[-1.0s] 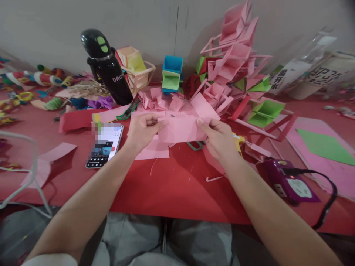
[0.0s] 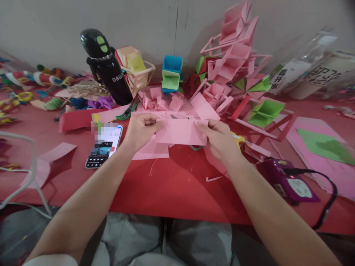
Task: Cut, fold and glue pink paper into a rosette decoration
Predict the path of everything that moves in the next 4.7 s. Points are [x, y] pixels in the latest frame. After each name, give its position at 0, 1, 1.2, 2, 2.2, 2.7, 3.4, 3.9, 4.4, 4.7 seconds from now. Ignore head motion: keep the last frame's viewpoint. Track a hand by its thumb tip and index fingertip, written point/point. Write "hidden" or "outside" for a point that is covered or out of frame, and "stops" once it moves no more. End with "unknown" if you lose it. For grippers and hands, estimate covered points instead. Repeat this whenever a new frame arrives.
pink paper strip: [181, 132] [185, 158] [183, 151] [183, 150] [181, 151] [185, 145] [187, 140] [191, 137] [196, 135] [196, 131]
left hand: [169, 123]/[163, 124] [177, 135]/[175, 129] [176, 132]/[173, 128] [178, 127]/[173, 129] [178, 126]/[170, 129] [179, 124]/[172, 131] [184, 129]/[179, 135] [190, 135]/[179, 144] [193, 142]/[182, 146] [186, 139]/[177, 147]
right hand: [195, 123]/[197, 128] [180, 138]/[185, 144] [182, 132]/[188, 141] [188, 126]/[192, 138] [189, 125]/[192, 138] [193, 123]/[196, 137] [199, 118]/[199, 132] [205, 114]/[205, 128] [210, 111]/[208, 124] [210, 112]/[208, 124]

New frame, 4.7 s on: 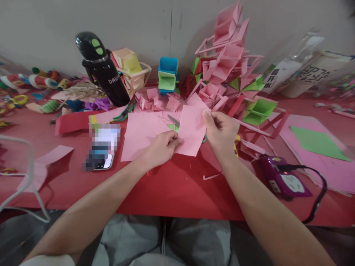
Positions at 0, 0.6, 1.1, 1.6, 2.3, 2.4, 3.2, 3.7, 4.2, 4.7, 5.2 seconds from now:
pink paper strip: [192, 131] [193, 132] [181, 138] [181, 138] [181, 140] [180, 141] [183, 141] [183, 141] [184, 143] [180, 141] [174, 127]
left hand: [183, 139]/[174, 147] [187, 150]/[181, 149] [177, 131]/[174, 120] [175, 130]/[174, 119] [176, 134]/[176, 126] [175, 132]/[176, 127] [177, 130]/[173, 133] [179, 133]/[174, 135] [179, 135]/[174, 138] [179, 131]/[175, 136] [170, 129]/[168, 113]
right hand: [205, 111]/[204, 124] [206, 110]/[203, 119] [192, 118]/[192, 117] [192, 118]/[196, 112] [190, 120]/[190, 122] [190, 120]/[189, 123] [187, 125]/[187, 127] [188, 123]/[190, 129] [185, 127]/[186, 132] [184, 126]/[184, 131] [182, 139]/[184, 112]

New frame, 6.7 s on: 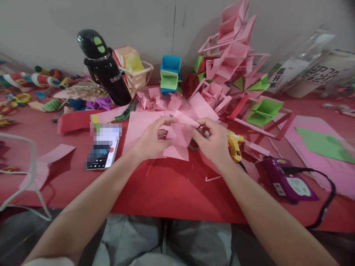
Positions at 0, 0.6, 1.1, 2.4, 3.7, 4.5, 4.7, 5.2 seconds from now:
left hand: [173, 141]/[176, 123] [171, 134]/[168, 126] [175, 131]/[177, 128] [174, 127]/[171, 125] [179, 136]/[176, 132] [171, 122]/[165, 132] [171, 124]/[169, 130] [171, 124]/[170, 120]
right hand: [189, 128]/[192, 128] [189, 128]/[191, 134] [185, 132]/[189, 135] [186, 131]/[183, 129] [183, 137]/[184, 131] [181, 140]/[182, 131] [183, 135]/[184, 136] [190, 126]/[188, 123]

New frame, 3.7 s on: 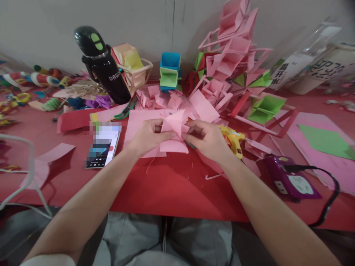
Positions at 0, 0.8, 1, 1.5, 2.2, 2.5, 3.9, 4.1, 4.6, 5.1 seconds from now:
pink paper strip: [174, 132] [174, 131] [173, 133] [173, 134] [176, 133] [177, 135] [174, 129] [174, 129] [172, 124] [175, 124]
left hand: [179, 134]/[176, 130] [171, 120]/[165, 130] [171, 122]/[168, 128] [170, 122]/[169, 118] [174, 126]/[171, 120] [175, 128]/[173, 121] [176, 126]/[166, 122] [176, 126]/[167, 123] [172, 125]/[162, 111] [179, 132]/[169, 111]
right hand: [182, 135]/[184, 129] [181, 138]/[182, 129] [183, 133]/[184, 134] [189, 123]/[188, 121] [186, 131]/[183, 119] [186, 130]/[181, 124] [188, 132]/[179, 132] [187, 132]/[178, 133] [189, 128]/[185, 119] [185, 127]/[187, 131]

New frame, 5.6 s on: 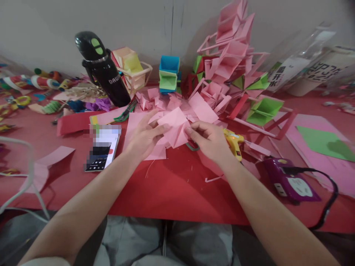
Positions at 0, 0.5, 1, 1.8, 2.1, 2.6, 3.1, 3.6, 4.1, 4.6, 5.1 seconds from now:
pink paper strip: [174, 128] [175, 151] [176, 151] [177, 153] [176, 154] [174, 144] [176, 146] [176, 146] [179, 148] stops
left hand: [170, 126]/[162, 111] [175, 143]/[177, 140] [176, 143]/[178, 141] [176, 143]/[179, 144] [175, 144]/[174, 146] [170, 133]/[169, 136] [174, 137]/[172, 137] [176, 136]/[172, 137] [174, 139]/[174, 141] [171, 140]/[171, 144] [171, 140]/[171, 143]
right hand: [185, 130]/[188, 137] [179, 143]/[179, 146] [179, 140]/[181, 146] [177, 141]/[180, 148] [175, 143]/[178, 148] [176, 144]/[178, 138] [179, 138]/[184, 139] [177, 138]/[178, 138] [177, 139]/[177, 139] stops

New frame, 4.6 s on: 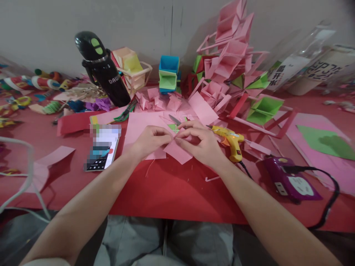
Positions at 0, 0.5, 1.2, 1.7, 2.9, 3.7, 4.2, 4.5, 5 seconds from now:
pink paper strip: [179, 149] [179, 149] [180, 149] [181, 152] [181, 137] [182, 136] [182, 135] [179, 138] [179, 140]
left hand: [171, 140]/[171, 143] [170, 139]/[171, 143] [173, 141]/[174, 144] [174, 143]/[175, 146] [171, 133]/[169, 136] [173, 134]/[169, 138] [176, 135]/[176, 129] [175, 130]/[174, 135] [174, 132]/[171, 138]
right hand: [177, 140]/[176, 141] [178, 140]/[177, 141] [177, 141]/[182, 138] [179, 143]/[180, 129] [181, 132]/[184, 133] [191, 123]/[186, 129] [187, 127]/[183, 131] [183, 130]/[180, 135] [180, 132]/[179, 138]

